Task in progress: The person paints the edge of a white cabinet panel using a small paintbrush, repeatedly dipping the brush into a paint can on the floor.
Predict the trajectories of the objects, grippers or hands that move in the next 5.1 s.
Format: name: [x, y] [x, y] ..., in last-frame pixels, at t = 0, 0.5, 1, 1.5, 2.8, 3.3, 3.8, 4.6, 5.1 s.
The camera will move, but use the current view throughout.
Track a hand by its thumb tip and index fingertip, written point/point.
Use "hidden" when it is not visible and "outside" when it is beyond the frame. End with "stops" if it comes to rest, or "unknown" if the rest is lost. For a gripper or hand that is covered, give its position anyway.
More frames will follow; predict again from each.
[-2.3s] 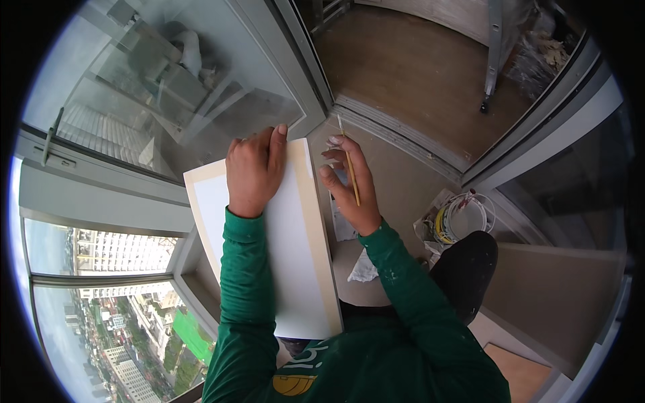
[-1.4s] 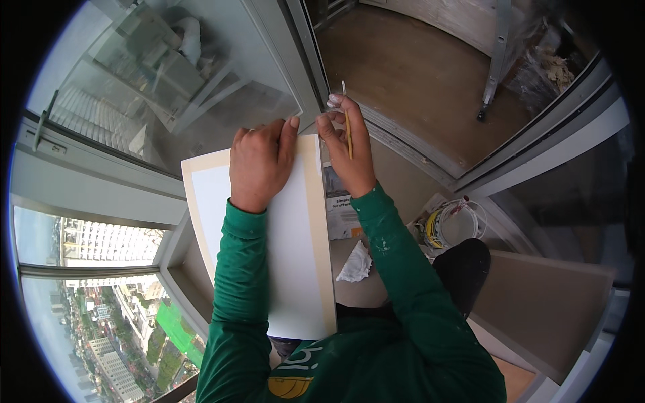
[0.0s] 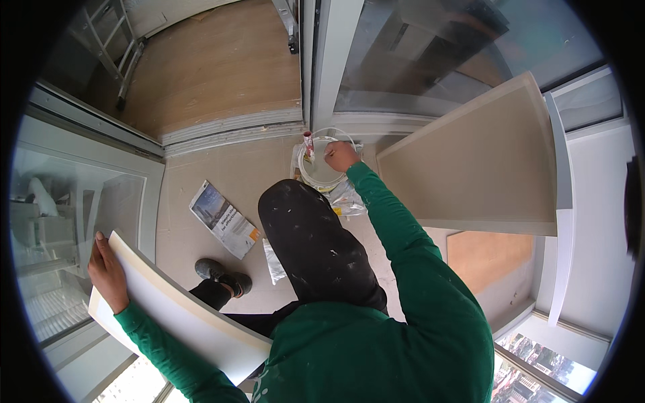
small wooden paintbrush: [328, 153] [321, 160] [332, 157] [363, 167] [378, 166] [295, 135] [136, 171] [91, 193] [94, 179]
large white cabinet panel with taped edges: [176, 320] [175, 325] [173, 320] [174, 314] [172, 297] [167, 303] [155, 314] [177, 287] [182, 276]
left hand: [99, 236]/[101, 235] [96, 249]/[98, 248] [97, 248]/[104, 253] [100, 233]/[109, 246] [91, 217]/[103, 224] [93, 216]/[106, 224] [97, 228]/[100, 224] [74, 202]/[84, 186] [76, 185]/[87, 174]
right hand: [325, 155]/[326, 152] [319, 161]/[325, 162] [326, 161]/[328, 160] [355, 172]/[355, 169] [374, 166]/[373, 160] [299, 138]/[288, 130] [157, 161]/[143, 162] [226, 241]/[215, 202] [579, 258]/[556, 235]

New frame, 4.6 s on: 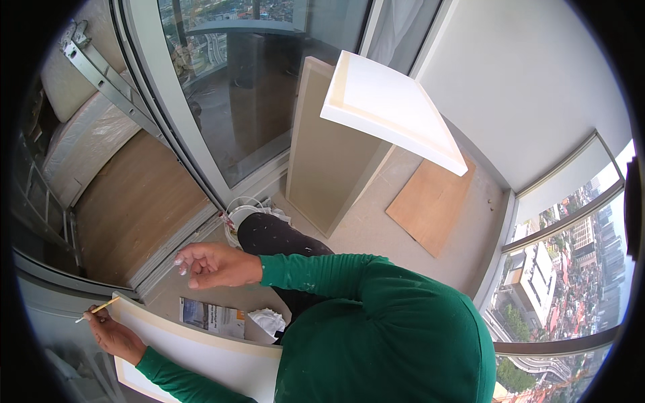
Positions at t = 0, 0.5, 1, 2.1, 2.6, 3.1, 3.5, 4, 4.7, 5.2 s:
small wooden paintbrush: [98, 308] [96, 300] [95, 317] [92, 336] [97, 369] [107, 389] [114, 402] [113, 402] outside outside
large white cabinet panel with taped edges: [192, 361] [193, 355] [194, 366] [182, 379] [190, 401] outside outside outside outside outside
smaller white cabinet panel with taped edges: [391, 109] [394, 105] [389, 105] [466, 203] [438, 219] [430, 217] [426, 218] [426, 218] [423, 217] [421, 221]
left hand: [87, 317]/[90, 305] [84, 307]/[90, 299] [85, 323]/[91, 316] [87, 336]/[86, 333] [91, 371]/[91, 368] [102, 392]/[110, 391] outside/[118, 401] outside/[115, 402] outside outside
right hand: [193, 284]/[177, 266] [460, 119]/[429, 127] [433, 113]/[421, 113] [455, 221]/[456, 218] [426, 232]/[424, 231] [418, 231]/[416, 230] [412, 232]/[409, 232] [411, 234]/[407, 235] [412, 237]/[405, 247] [350, 269]/[345, 273]

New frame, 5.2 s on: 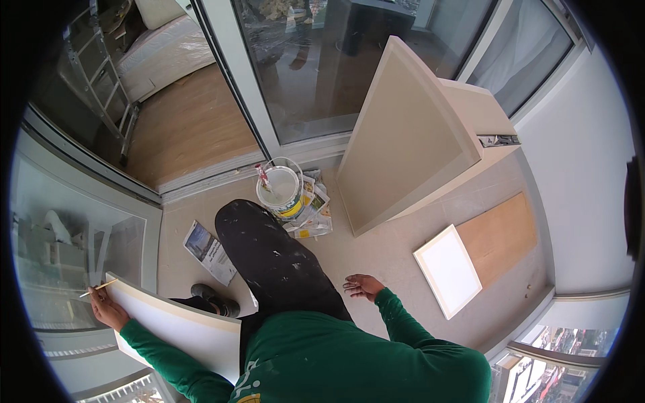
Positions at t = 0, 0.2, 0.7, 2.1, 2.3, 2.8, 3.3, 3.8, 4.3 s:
small wooden paintbrush: [98, 288] [100, 301] [108, 316] [112, 350] [97, 323] [123, 339] stops
large white cabinet panel with taped edges: [176, 332] [179, 341] [178, 350] [162, 392] [161, 397] stops
left hand: [90, 290]/[97, 289] [92, 305]/[99, 304] [99, 321]/[106, 319] [110, 364]/[117, 358] [120, 390]/[121, 372] outside/[131, 392] outside/[129, 393] stops
right hand: [354, 276]/[348, 277] [323, 238]/[322, 238] [156, 250]/[151, 249] [113, 349]/[108, 350] [97, 315]/[93, 316] [124, 340]/[121, 342] [134, 347]/[130, 349] stops

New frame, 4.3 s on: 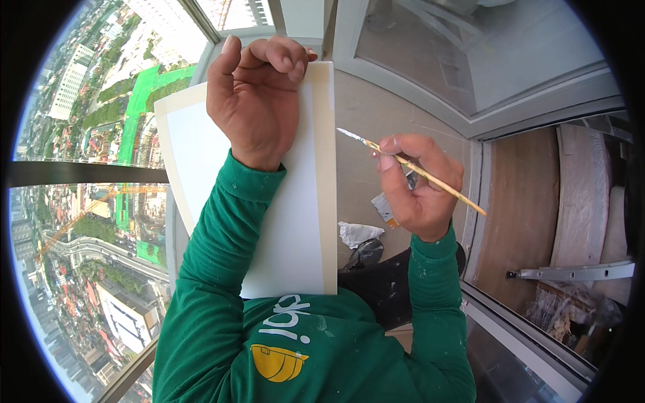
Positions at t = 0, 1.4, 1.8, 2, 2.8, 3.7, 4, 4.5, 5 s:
small wooden paintbrush: [413, 167] [424, 144] [424, 148] [420, 149] [434, 153] [423, 150] [429, 145] [427, 135] [421, 156]
left hand: [221, 46]/[276, 72] [240, 42]/[294, 71] stops
right hand: [386, 156]/[388, 146] [394, 131]/[398, 122] [394, 136]/[397, 126] [391, 135]/[393, 124] [402, 145]/[404, 140] [392, 138]/[394, 132] [395, 137]/[396, 129] [392, 118]/[395, 109] [390, 142]/[391, 134]

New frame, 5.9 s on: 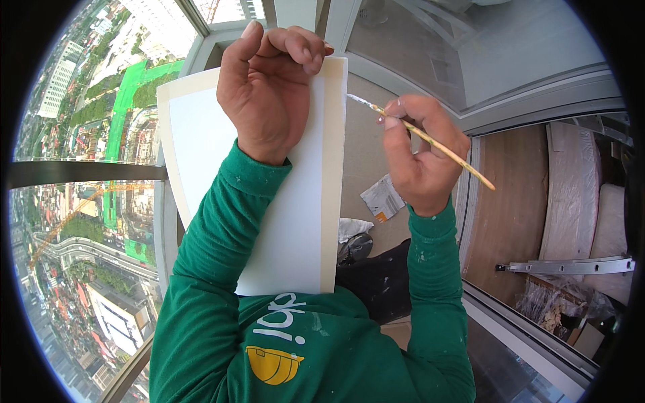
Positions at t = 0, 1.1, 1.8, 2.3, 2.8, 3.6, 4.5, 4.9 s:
small wooden paintbrush: [424, 136] [416, 163] [426, 151] [421, 151] [415, 174] [414, 174] [437, 331] [426, 286]
large white cabinet panel with taped edges: [258, 177] hidden [260, 179] [259, 178] [258, 179] [257, 179] [245, 176] [229, 153]
right hand: [390, 120]/[393, 111] [386, 150]/[386, 140] [393, 143]/[396, 138] [388, 136]/[391, 128] [384, 158]/[386, 150] [386, 157]/[389, 146] [440, 323]/[438, 319] [424, 286]/[420, 287]

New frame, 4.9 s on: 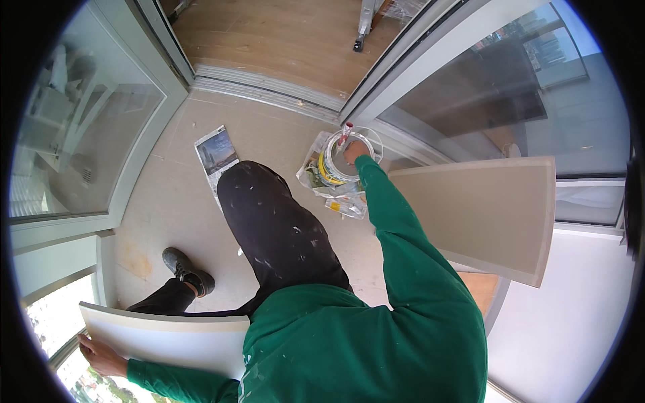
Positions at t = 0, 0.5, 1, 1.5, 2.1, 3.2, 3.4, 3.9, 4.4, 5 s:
small wooden paintbrush: [345, 148] [343, 152] [370, 167] [397, 170] [89, 193] [91, 249] [91, 248] [94, 251] stops
large white cabinet panel with taped edges: [166, 345] [164, 347] [163, 348] [148, 324] [141, 330] [133, 330] stops
left hand: [77, 334]/[79, 338] [76, 329]/[79, 331] [70, 309]/[75, 314] [49, 281]/[62, 291] [53, 268]/[69, 278] [56, 263]/[70, 278] stops
right hand: [344, 151]/[346, 154] [345, 155]/[346, 156] [365, 169]/[365, 166] [381, 168]/[381, 166] [93, 191]/[88, 188] [93, 259]/[88, 261] [94, 258]/[89, 259] [96, 262]/[91, 263] stops

